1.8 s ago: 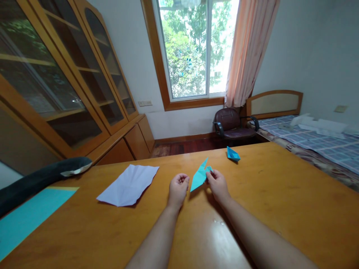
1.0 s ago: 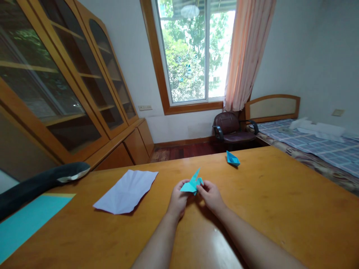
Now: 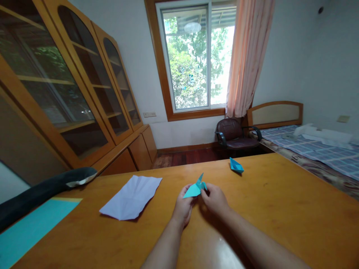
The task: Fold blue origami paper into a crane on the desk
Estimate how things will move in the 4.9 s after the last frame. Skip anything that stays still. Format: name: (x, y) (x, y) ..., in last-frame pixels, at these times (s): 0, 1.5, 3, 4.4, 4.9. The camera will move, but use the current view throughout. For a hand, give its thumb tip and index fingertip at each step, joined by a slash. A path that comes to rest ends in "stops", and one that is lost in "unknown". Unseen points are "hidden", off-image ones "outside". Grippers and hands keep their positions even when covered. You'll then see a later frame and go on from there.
turquoise paper crane: (196, 189) (224, 168) stops
lavender paper sheet: (132, 197) (132, 197) (132, 196) (196, 190) (197, 193)
left hand: (198, 193)/(194, 186) (198, 195)/(196, 189) (144, 209)/(147, 203) (189, 216)/(196, 215) (176, 208)/(185, 197)
right hand: (201, 189)/(202, 195) (227, 173)/(230, 176) (208, 194)/(210, 188) (207, 200)/(201, 199) (208, 199)/(204, 202)

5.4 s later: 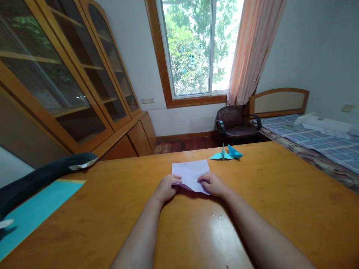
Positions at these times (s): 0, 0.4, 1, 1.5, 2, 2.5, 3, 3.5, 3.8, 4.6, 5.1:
lavender paper sheet: (191, 176) (190, 172) (190, 173) (190, 173) (190, 169) (189, 169) (191, 172) stops
left hand: (179, 186)/(184, 185) (180, 180)/(182, 181) (180, 179)/(181, 177) (179, 178)/(180, 177) (177, 176)/(177, 174) (176, 175)/(168, 164) (177, 178)/(179, 170) (194, 190)/(193, 177) (195, 191)/(192, 177) (188, 188)/(177, 175) (181, 180)/(175, 174)
right hand: (204, 183)/(197, 182) (213, 174)/(207, 171) (208, 176)/(206, 171) (208, 174)/(207, 174) (208, 171)/(209, 174) (208, 170)/(213, 177) (208, 172)/(210, 167) (196, 186)/(190, 177) (196, 189)/(191, 177) (201, 182)/(209, 170) (202, 182)/(207, 171)

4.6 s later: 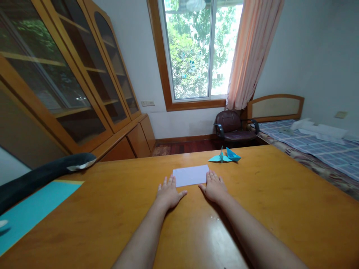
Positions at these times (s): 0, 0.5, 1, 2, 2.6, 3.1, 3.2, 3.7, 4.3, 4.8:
lavender paper sheet: (191, 176) (191, 176) (190, 176) (171, 165) (187, 173) stops
left hand: (186, 190)/(175, 177) (180, 181)/(174, 176) (175, 178)/(175, 174) (159, 173)/(160, 169) (188, 190)/(193, 190) (191, 190)/(190, 184) (190, 186)/(189, 185) (190, 187)/(189, 172) (193, 192)/(195, 186) (190, 190)/(191, 182)
right hand: (200, 184)/(207, 173) (201, 184)/(205, 174) (200, 184)/(203, 177) (202, 180)/(206, 167) (203, 185)/(195, 177) (200, 181)/(196, 175) (199, 180)/(197, 174) (196, 182)/(193, 183) (197, 187)/(196, 189) (195, 190)/(193, 193)

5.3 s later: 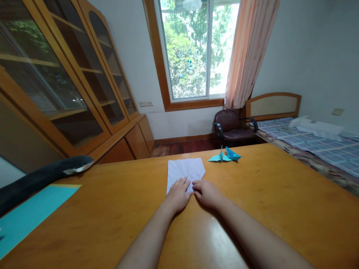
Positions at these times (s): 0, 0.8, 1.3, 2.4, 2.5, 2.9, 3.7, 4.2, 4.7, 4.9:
left hand: (191, 192)/(190, 181) (191, 193)/(191, 181) (195, 195)/(194, 183) (179, 187)/(182, 182) (178, 183)/(181, 179) (174, 182)/(178, 177) (186, 185)/(187, 174) (188, 191)/(189, 178) (193, 194)/(192, 181) (194, 195)/(193, 181)
right hand: (195, 191)/(192, 194) (198, 185)/(202, 175) (195, 191)/(191, 186) unknown

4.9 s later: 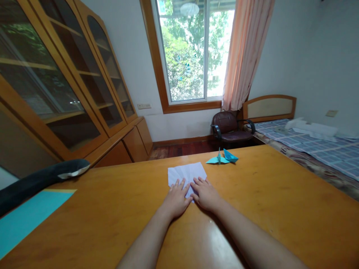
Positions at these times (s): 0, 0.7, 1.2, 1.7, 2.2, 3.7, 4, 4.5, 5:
left hand: (192, 198)/(191, 184) (190, 197)/(188, 183) (172, 185)/(170, 178) (178, 186)/(180, 178) (189, 210)/(186, 184) (179, 196)/(190, 192) (181, 194)/(188, 189) (180, 191)/(187, 187) (179, 193)/(186, 192)

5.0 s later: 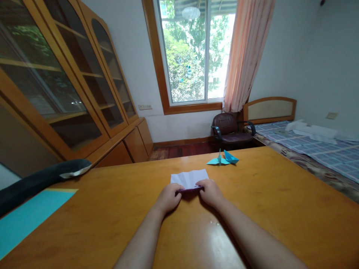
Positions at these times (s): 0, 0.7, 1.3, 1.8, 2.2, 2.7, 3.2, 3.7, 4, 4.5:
left hand: (180, 194)/(187, 193) (180, 189)/(182, 180) (180, 190)/(183, 186) (187, 193)/(191, 192) (188, 194)/(189, 185) (191, 197)/(188, 184) (189, 195)/(178, 183) (181, 188)/(179, 190) (184, 190)/(185, 184) (186, 191)/(184, 184)
right hand: (202, 190)/(195, 186) (201, 186)/(198, 177) (201, 186)/(198, 187) (193, 192)/(191, 195) (192, 195)/(186, 186) (192, 199)/(189, 186) (193, 197)/(197, 181) (199, 188)/(198, 193) (199, 189)/(194, 189) (198, 191)/(194, 185)

